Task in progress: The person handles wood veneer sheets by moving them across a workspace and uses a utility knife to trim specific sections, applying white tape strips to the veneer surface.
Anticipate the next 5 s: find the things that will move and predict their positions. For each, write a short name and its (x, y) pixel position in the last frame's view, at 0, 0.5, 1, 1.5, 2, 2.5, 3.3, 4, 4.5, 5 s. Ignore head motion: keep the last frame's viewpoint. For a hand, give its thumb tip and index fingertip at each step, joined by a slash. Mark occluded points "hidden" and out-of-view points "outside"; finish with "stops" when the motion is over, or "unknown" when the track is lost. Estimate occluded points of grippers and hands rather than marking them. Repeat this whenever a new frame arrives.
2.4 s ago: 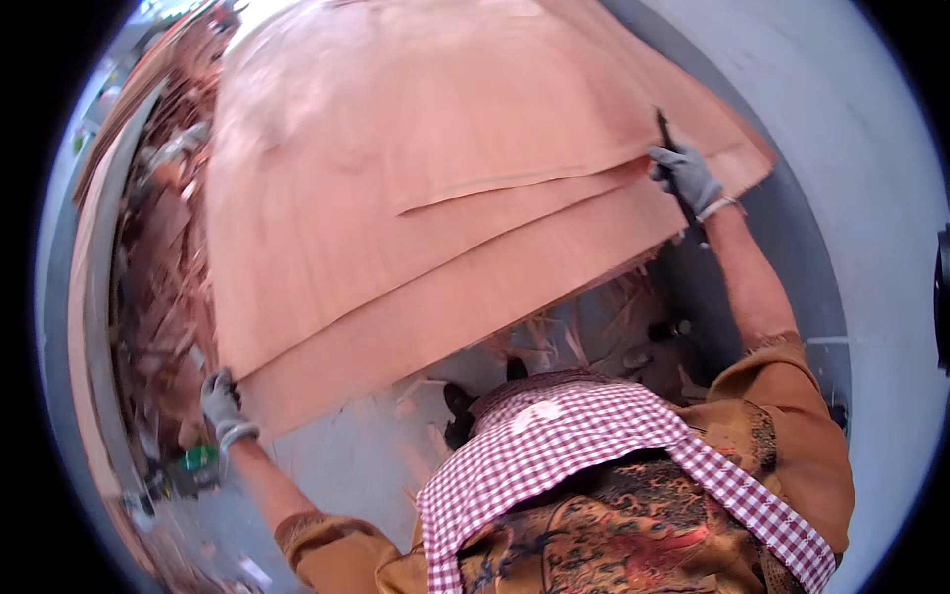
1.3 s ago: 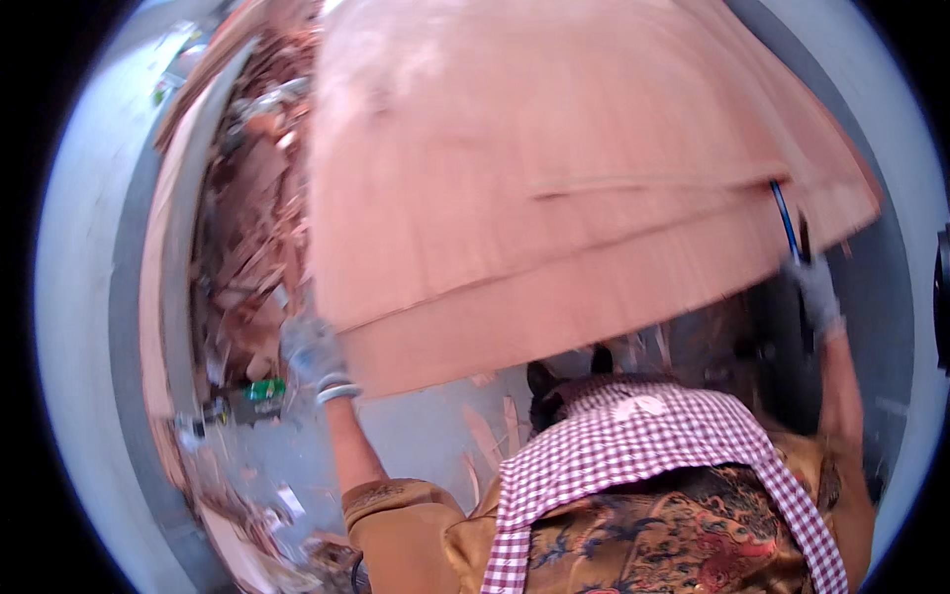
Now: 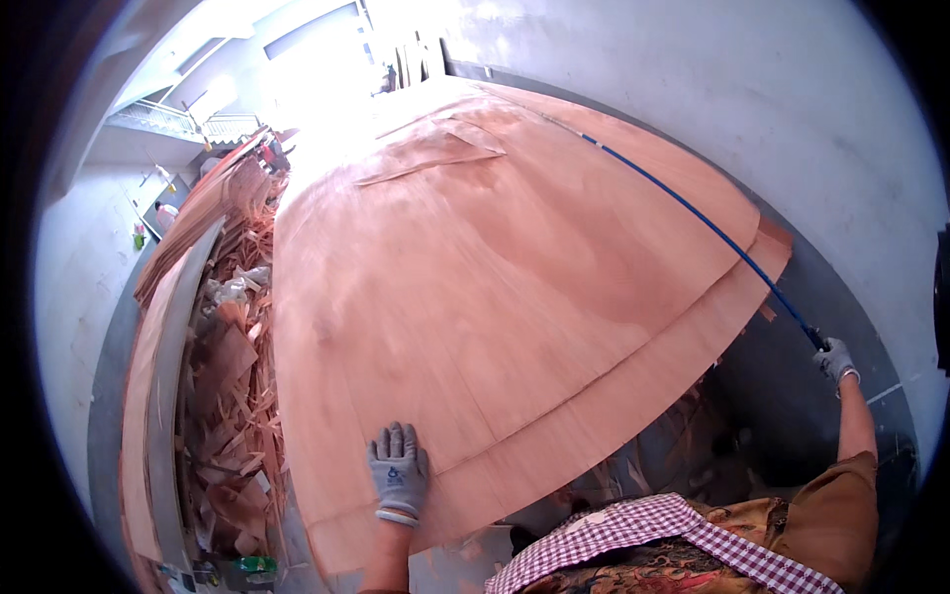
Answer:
long blue pole with black handle: (675, 196) (585, 240) (398, 276) (395, 204) (367, 239) (408, 226) (248, 540) (193, 570) (184, 554) (185, 540)
black utility knife: (818, 339) (680, 333) (499, 294) (516, 145) (489, 145) (477, 174) (326, 586) (275, 591) (197, 587) outside
small veneer scrap: (423, 165) (423, 165) (423, 165) (423, 165) (423, 164) (441, 165) (299, 526) outside hidden hidden
left hand: (421, 454)/(405, 431) (418, 454)/(403, 428) (411, 439)/(415, 436) (445, 427)/(435, 436) (451, 449)/(421, 436) (456, 428)/(443, 426) outside outside outside unknown
right hand: (815, 356)/(821, 353) (667, 356)/(663, 371) (508, 324)/(503, 322) (520, 161)/(520, 160) (494, 151)/(496, 153) (472, 180)/(470, 180) outside/(336, 592) outside/(284, 589) outside outside

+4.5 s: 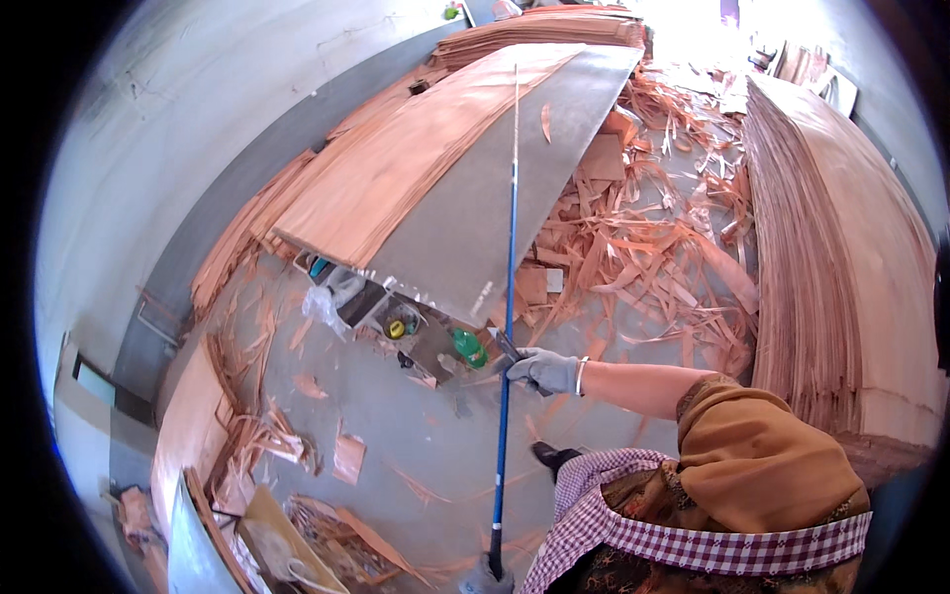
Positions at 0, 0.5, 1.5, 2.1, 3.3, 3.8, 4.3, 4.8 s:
long blue pole with black handle: (511, 282) (466, 258) (301, 255) (322, 195) (323, 197) (318, 199) (303, 257) hidden
black utility knife: (508, 347) (391, 341) (367, 249) (393, 262) (401, 247) (321, 201) (311, 220) (347, 245)
large veneer sheet with a split: (408, 148) (408, 148) (408, 148) (406, 197) (410, 188) (390, 195) (399, 178) (391, 203)
left hand: (501, 561)/(488, 551) (361, 498)/(356, 498) (275, 331)/(279, 336) (296, 284)/(301, 288) (309, 281)/(313, 283) (303, 288)/(310, 291) (293, 272)/(301, 279) (297, 292)/(309, 298)
right hand: (511, 375)/(503, 373) (393, 362)/(391, 365) (361, 259)/(368, 257) (392, 267)/(394, 271) (399, 256)/(400, 258) (317, 212)/(325, 208) (311, 223)/(313, 222) (344, 247)/(347, 251)

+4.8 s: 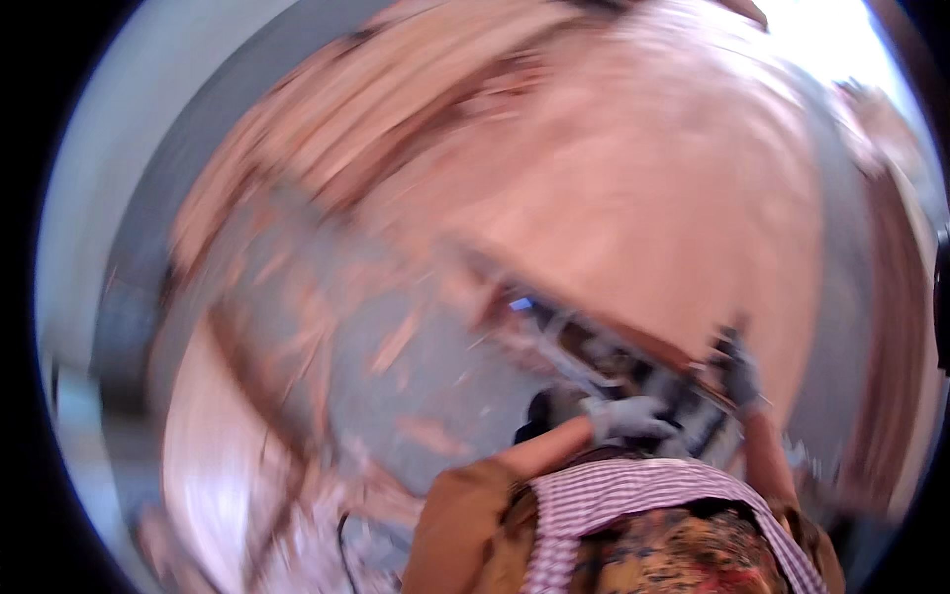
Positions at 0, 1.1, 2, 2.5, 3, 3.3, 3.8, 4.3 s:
long blue pole with black handle: hidden (835, 448) (817, 475) (836, 460) (889, 366) (882, 325) (883, 313) (870, 346)
black utility knife: (736, 333) (850, 345) (830, 415) (808, 467) (824, 466) (826, 447) (845, 425) (799, 481)
large veneer sheet with a split: (668, 193) (721, 200) (749, 207) (797, 231) (806, 248) (814, 269) (821, 280) (805, 300)
left hand: (672, 437)/(664, 430) (441, 309)/(471, 289) (587, 324)/(580, 310) (599, 302)/(595, 297) (735, 352)/(736, 349) (742, 390)/(740, 378) (786, 380)/(780, 366) (649, 434)/(646, 426)
right hand: (734, 337)/(718, 333) (839, 357)/(829, 361) (824, 421)/(819, 417) (799, 468)/(796, 469) (813, 465)/(811, 468) (814, 453)/(813, 450) (837, 429)/(834, 413) (791, 480)/(796, 469)

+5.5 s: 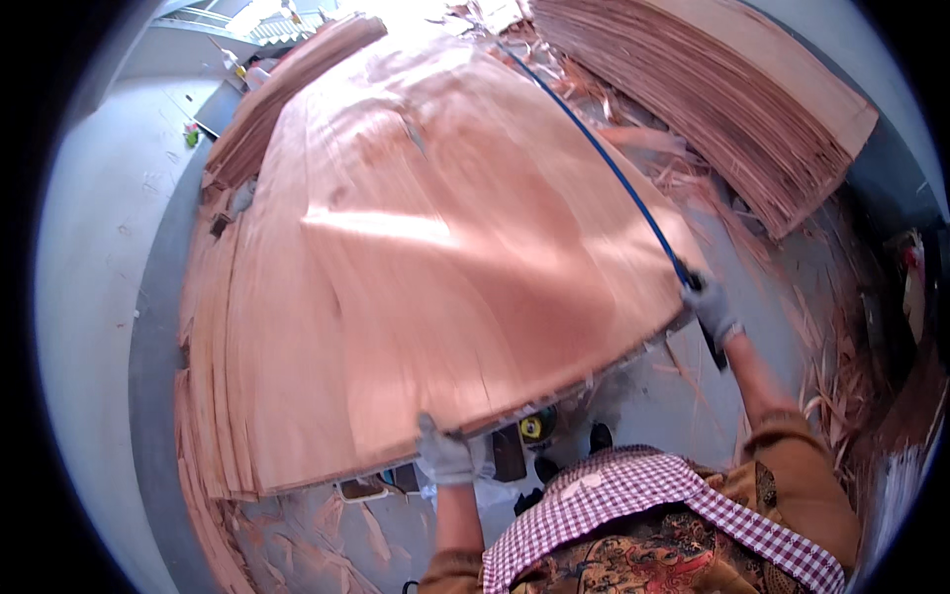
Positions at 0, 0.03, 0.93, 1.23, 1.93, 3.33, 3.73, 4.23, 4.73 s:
long blue pole with black handle: (609, 160) (604, 154) (323, 216) stops
black utility knife: (695, 282) (687, 270) (520, 359) (610, 383) (732, 386) (790, 168) (731, 172) (682, 102) (629, 148)
large veneer sheet with a split: (475, 238) (469, 239) (495, 277) (495, 277) (495, 277) (518, 169) (393, 260) stops
white tape strip: hidden hidden hidden hidden (697, 435) (787, 183) (761, 171) (696, 110) hidden
long veneer strip: (641, 140) (641, 140) (641, 140) (641, 140) (641, 140) (641, 140) (641, 140) (641, 140) (618, 141)
left hand: (419, 417)/(433, 403) (418, 412)/(432, 402) (488, 467)/(509, 478) (480, 481)/(498, 485) (419, 463)/(402, 458) (574, 227)/(567, 231) (552, 193)/(545, 200) (478, 122)/(465, 129) (452, 140)/(433, 145)
right hand: (682, 287)/(683, 280) (680, 286)/(681, 280) (530, 377)/(538, 380) (594, 397)/(596, 400) (723, 402)/(711, 386) (794, 179)/(781, 182) (741, 172)/(734, 178) (682, 106)/(686, 112) (632, 148)/(631, 151)

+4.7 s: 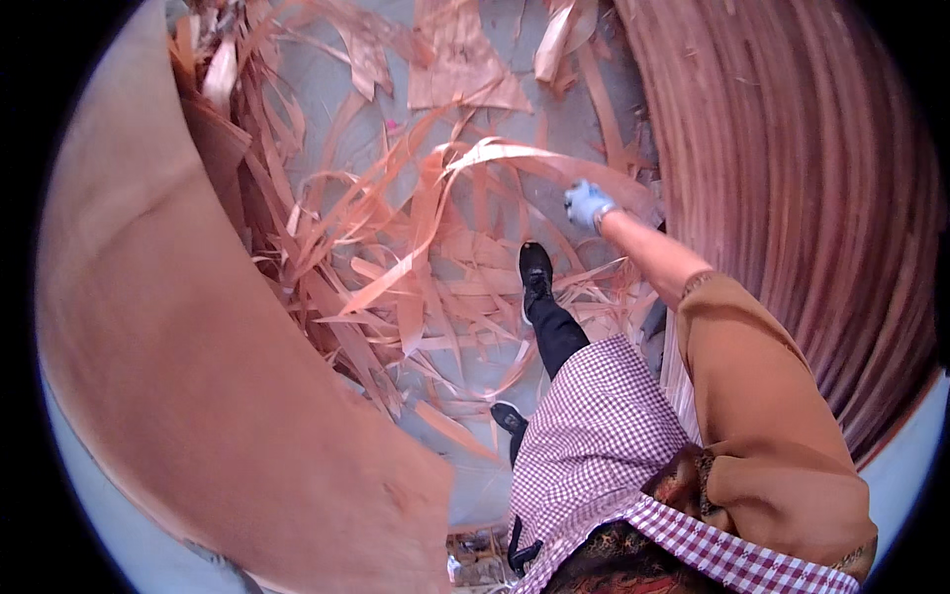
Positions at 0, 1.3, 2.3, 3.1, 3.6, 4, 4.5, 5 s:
black utility knife: (570, 205) (375, 167) (233, 397) hidden hidden hidden (55, 276) hidden
large veneer sheet with a split: (178, 342) (178, 342) (178, 342) (178, 342) (164, 410) (191, 428) (178, 442) (162, 469)
long veneer strip: (557, 166) (376, 249) (320, 425) hidden hidden hidden hidden hidden
left hand: (205, 542)/(188, 530) (229, 502)/(207, 506) (394, 388)/(383, 367) (291, 578)/(289, 552) (336, 574)/(336, 570) (342, 576)/(346, 570) (343, 576)/(349, 574) outside
right hand: (574, 217)/(570, 209) (409, 153)/(417, 144) (273, 427)/(251, 395) unknown

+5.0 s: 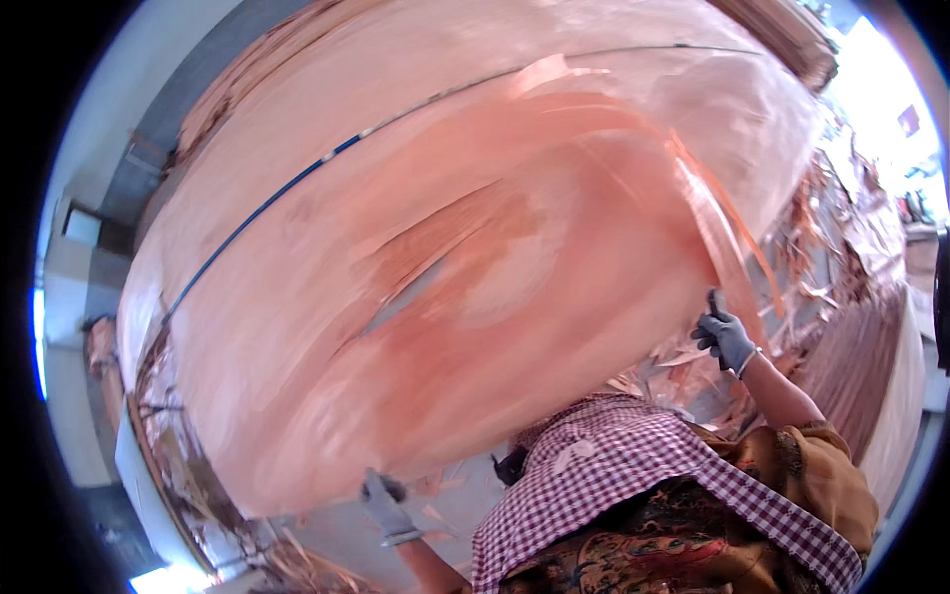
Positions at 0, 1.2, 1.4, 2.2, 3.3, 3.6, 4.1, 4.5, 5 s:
black utility knife: (714, 303) (603, 102) (583, 116) (537, 186) (685, 184) (787, 67) (481, 278) (425, 335) (410, 321)
large veneer sheet with a split: (490, 282) (434, 278) stops
long veneer strip: (497, 148) (409, 259) (431, 264) (398, 252) (467, 251) (467, 251) (467, 251) (431, 328) (431, 319)
narrow veneer offcut: hidden hidden hidden hidden (719, 251) (739, 98) (680, 165) stops
left hand: (370, 470)/(384, 483) (288, 377)/(289, 380) (310, 391)/(310, 394) (252, 374)/(255, 366) (466, 262)/(452, 235) (473, 258)/(461, 231) (372, 359)/(357, 341) (352, 425)/(361, 434) (329, 397)/(338, 407)
right hand: (701, 319)/(700, 322) (613, 120)/(598, 110) (593, 131)/(577, 122) (544, 198)/(527, 182) (708, 187)/(688, 187) (789, 70)/(787, 62) (510, 268)/(507, 266) (446, 331)/(455, 327) (425, 330)/(438, 330)

